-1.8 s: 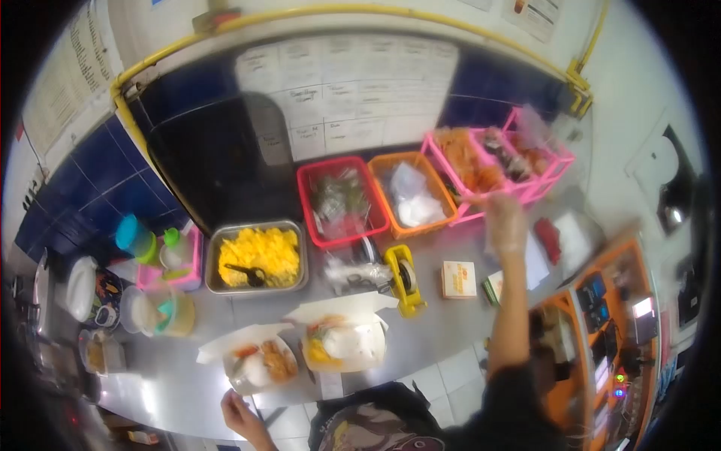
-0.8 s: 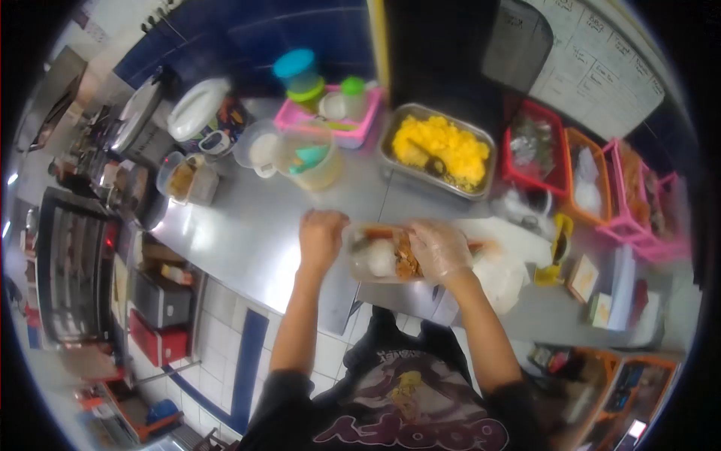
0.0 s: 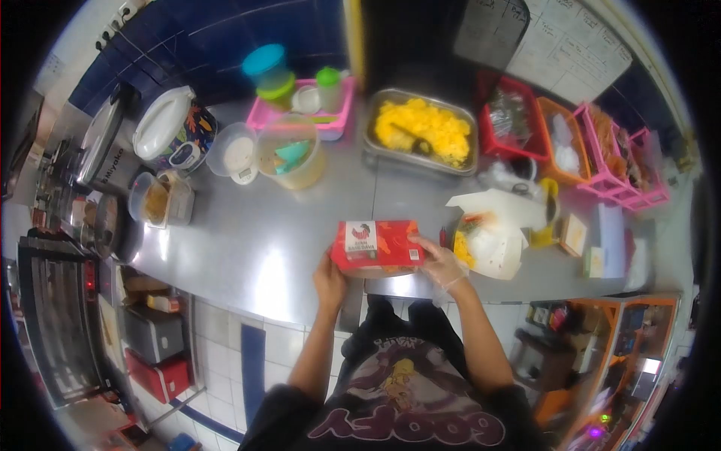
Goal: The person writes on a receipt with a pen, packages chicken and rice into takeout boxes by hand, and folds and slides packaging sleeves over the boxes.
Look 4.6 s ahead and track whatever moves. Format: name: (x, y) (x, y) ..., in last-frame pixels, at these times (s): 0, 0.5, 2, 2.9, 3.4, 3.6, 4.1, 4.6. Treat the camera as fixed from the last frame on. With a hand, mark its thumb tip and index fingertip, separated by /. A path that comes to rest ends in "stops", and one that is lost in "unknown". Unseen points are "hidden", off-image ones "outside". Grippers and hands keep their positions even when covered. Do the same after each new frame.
white-handled kitchen knife: hidden hidden hidden (108, 338) (108, 338) (103, 339) (91, 342) (73, 347)
left hand: (332, 255)/(332, 244) (332, 256)/(334, 244) (358, 258)/(350, 230) (148, 388)/(151, 388) (105, 360)/(113, 361) (105, 354)/(105, 357) (109, 364)/(106, 363) (105, 348)/(103, 337)
right hand: (414, 259)/(409, 240) (427, 257)/(415, 235) (394, 254)/(395, 221) (135, 375)/(153, 388) (99, 319)/(107, 331) (86, 307)/(93, 315) (93, 324)/(102, 329) (85, 350)/(81, 338)

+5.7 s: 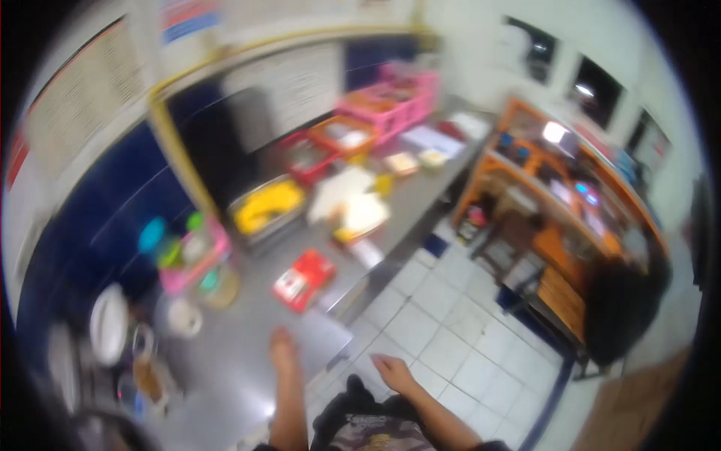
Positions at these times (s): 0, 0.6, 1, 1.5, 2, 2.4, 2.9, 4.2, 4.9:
red takeout box with chicken and rice: (304, 280) (302, 282) (307, 269) (305, 267) (322, 281) (391, 231) (421, 167) (415, 166) (415, 161)
left hand: (279, 333)/(280, 328) (284, 301)/(286, 306) (306, 293)/(288, 265) (305, 295)/(295, 263) (297, 284)/(307, 289) (373, 237)/(374, 242) (403, 177)/(393, 184) (420, 185)/(423, 192) (416, 196)/(412, 199)
right hand: (375, 360)/(372, 355) (320, 263)/(326, 271) (331, 272)/(299, 261) (328, 279)/(302, 265) (345, 294)/(324, 273) (416, 248)/(395, 227) (434, 186)/(424, 173) (428, 183)/(418, 171) (425, 187)/(415, 171)

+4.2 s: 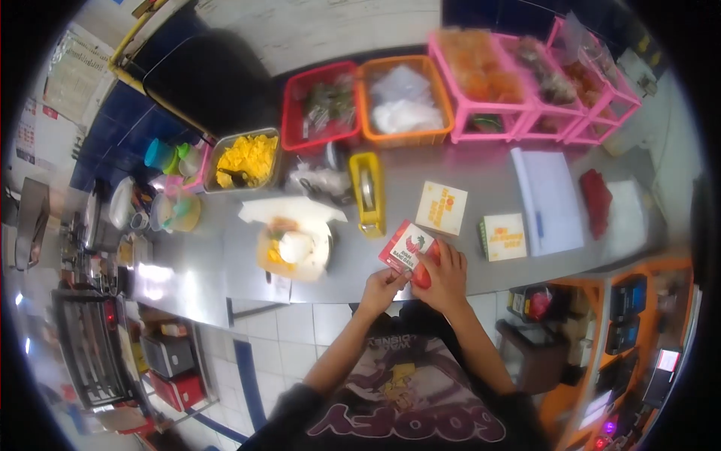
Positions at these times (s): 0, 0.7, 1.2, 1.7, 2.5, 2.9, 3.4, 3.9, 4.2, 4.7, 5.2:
red takeout box with chicken and rice: (410, 254) (387, 262) (370, 253) (354, 259) (433, 243) (428, 229) stops
cream packaging sleeve with yellow lettering and green edge: (502, 237) (502, 237) (502, 237) (497, 231) (492, 233) (437, 249) stops
cream packaging sleeve with yellow lettering: (442, 207) (442, 207) (442, 207) (442, 207) (442, 207) (461, 183) (479, 189) (508, 228) (502, 241) (497, 250) (492, 259)
white paper receipt: (279, 290) (279, 290) (279, 290) (279, 290) (279, 290) (279, 290) (281, 288) (286, 289) (288, 294) (472, 231) (504, 261)
left hand: (407, 276)/(403, 287) (394, 279)/(386, 278) (234, 295)/(240, 297) (338, 316)/(341, 306) (427, 278)/(425, 258) (430, 261)/(420, 249) (273, 291)/(279, 289) (291, 290)/(271, 288) (282, 287)/(284, 295) (474, 247)/(469, 249) (508, 276)/(492, 263)
right hand: (417, 286)/(421, 257) (411, 285)/(421, 251) (415, 254)/(440, 236) (475, 235)/(494, 216) (476, 241)/(508, 208) (458, 202)/(466, 172) (470, 206)/(485, 168) (497, 230)/(523, 219) (503, 237)/(511, 232) (517, 248)/(519, 231) (516, 259)/(521, 243)

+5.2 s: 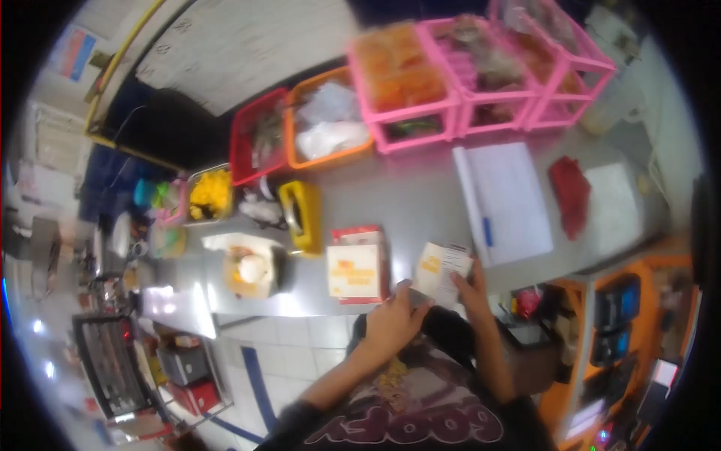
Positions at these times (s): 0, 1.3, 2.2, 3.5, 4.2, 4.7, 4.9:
red takeout box with chicken and rice: (358, 250) (358, 250) (358, 250) (358, 250) (376, 233) (391, 202) (391, 202)
cream packaging sleeve with yellow lettering and green edge: (354, 272) (354, 272) (354, 272) (354, 272) (368, 229) (384, 195) (384, 195)
cream packaging sleeve with yellow lettering: (437, 272) (335, 276) (349, 266) (335, 283) (373, 231) (385, 191) (385, 191)
white paper receipt: (448, 274) (363, 284) (377, 267) (356, 268) (392, 217) (422, 181) (422, 181)
left hand: (423, 301)/(406, 286) (311, 284)/(314, 285) (304, 254)/(304, 239) (298, 273)/(305, 272) (361, 217)/(371, 218) (236, 264)/(242, 258) (211, 266)/(215, 266)
right hand: (454, 274)/(464, 254) (349, 292)/(362, 257) (379, 280)/(393, 253) (353, 267)/(371, 248) (394, 219)/(386, 219) (467, 232)/(461, 228) (299, 287)/(301, 295)

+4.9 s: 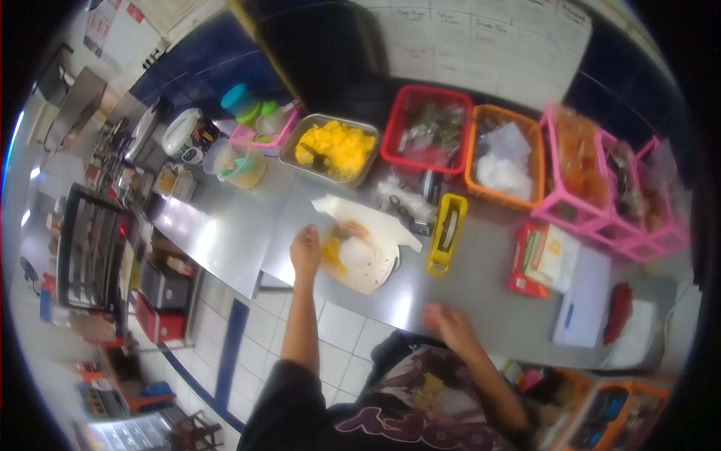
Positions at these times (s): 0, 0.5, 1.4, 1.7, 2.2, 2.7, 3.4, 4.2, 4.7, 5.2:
red takeout box with egg and rice: (360, 250) (360, 273) (365, 284) (365, 288) (364, 287) (369, 290) (372, 295) (409, 303) (421, 305) (418, 307)
left hand: (312, 229)/(312, 229) (330, 247)/(328, 258) (330, 266)/(332, 276) (330, 269)/(332, 270) (328, 289)/(330, 268) (339, 296)/(330, 281) (329, 295)/(342, 289) (378, 293)/(382, 292) (383, 298)/(385, 298) (385, 301)/(388, 300)
right hand: (439, 305)/(426, 311) (399, 277)/(398, 291) (411, 272)/(410, 290) (407, 294)/(413, 299) (397, 308)/(396, 285) (401, 307)/(399, 281) (404, 313)/(400, 291) (446, 317)/(449, 291) (463, 306)/(458, 290) (452, 314)/(454, 295)

